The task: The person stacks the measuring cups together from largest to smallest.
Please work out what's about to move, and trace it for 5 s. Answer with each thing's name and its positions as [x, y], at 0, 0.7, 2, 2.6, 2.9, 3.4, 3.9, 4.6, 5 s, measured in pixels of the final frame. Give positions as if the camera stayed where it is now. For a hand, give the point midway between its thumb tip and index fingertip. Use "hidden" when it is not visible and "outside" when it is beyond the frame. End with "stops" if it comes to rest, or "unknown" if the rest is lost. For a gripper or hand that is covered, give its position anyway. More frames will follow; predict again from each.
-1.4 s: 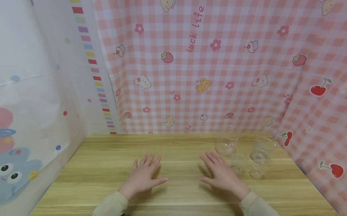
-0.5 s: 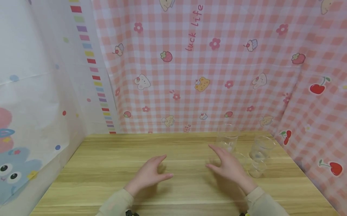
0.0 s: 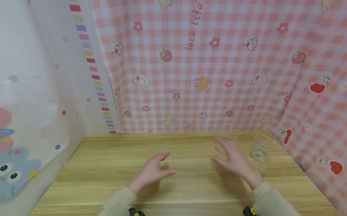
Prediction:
left hand: [172, 159] [175, 157] [182, 152] [184, 151] [185, 151] [188, 149] [190, 148] stops
right hand: [211, 146] [221, 139] [228, 131] [229, 130] [229, 130] [227, 131] [226, 132] [225, 132] [221, 132]

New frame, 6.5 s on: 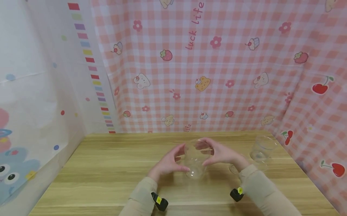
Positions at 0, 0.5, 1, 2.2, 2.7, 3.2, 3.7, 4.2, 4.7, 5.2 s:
large clear measuring cup: [196, 159] [190, 163] [190, 163] [186, 157] [186, 157] [186, 157] [186, 158] [185, 159] stops
right hand: [197, 151] [192, 154] [190, 154] [189, 153] [188, 152] [188, 151] [189, 151] [188, 151] stops

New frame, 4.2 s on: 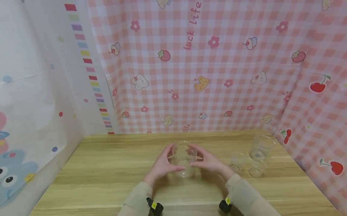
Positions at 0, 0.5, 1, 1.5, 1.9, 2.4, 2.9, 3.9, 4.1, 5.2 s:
right hand: [188, 151] [188, 154] [187, 154] [190, 153] [196, 150] [213, 143] [229, 138] [250, 136] [251, 137] [253, 139]

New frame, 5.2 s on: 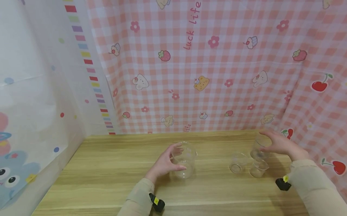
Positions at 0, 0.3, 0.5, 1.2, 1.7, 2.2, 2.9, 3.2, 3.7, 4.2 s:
medium clear measuring cup: [262, 147] [262, 147] [262, 147] [261, 146] [253, 143] [243, 139] [227, 135] [221, 135] [212, 134] [201, 133]
right hand: [254, 139] [255, 139] [256, 139] [254, 139] [248, 133] [238, 130] [222, 129] [217, 129] [209, 128] [201, 127]

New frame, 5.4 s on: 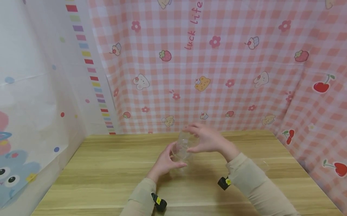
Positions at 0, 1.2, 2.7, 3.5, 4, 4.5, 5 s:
medium clear measuring cup: [185, 145] [182, 152] [182, 154] stops
right hand: [183, 139] [180, 147] [178, 149] stops

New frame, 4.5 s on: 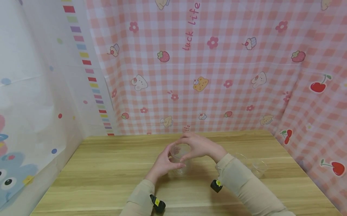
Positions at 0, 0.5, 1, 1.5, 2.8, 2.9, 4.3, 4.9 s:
right hand: [177, 151] [176, 151] [179, 147] [184, 145] [209, 145] [211, 145] [230, 157] [231, 157]

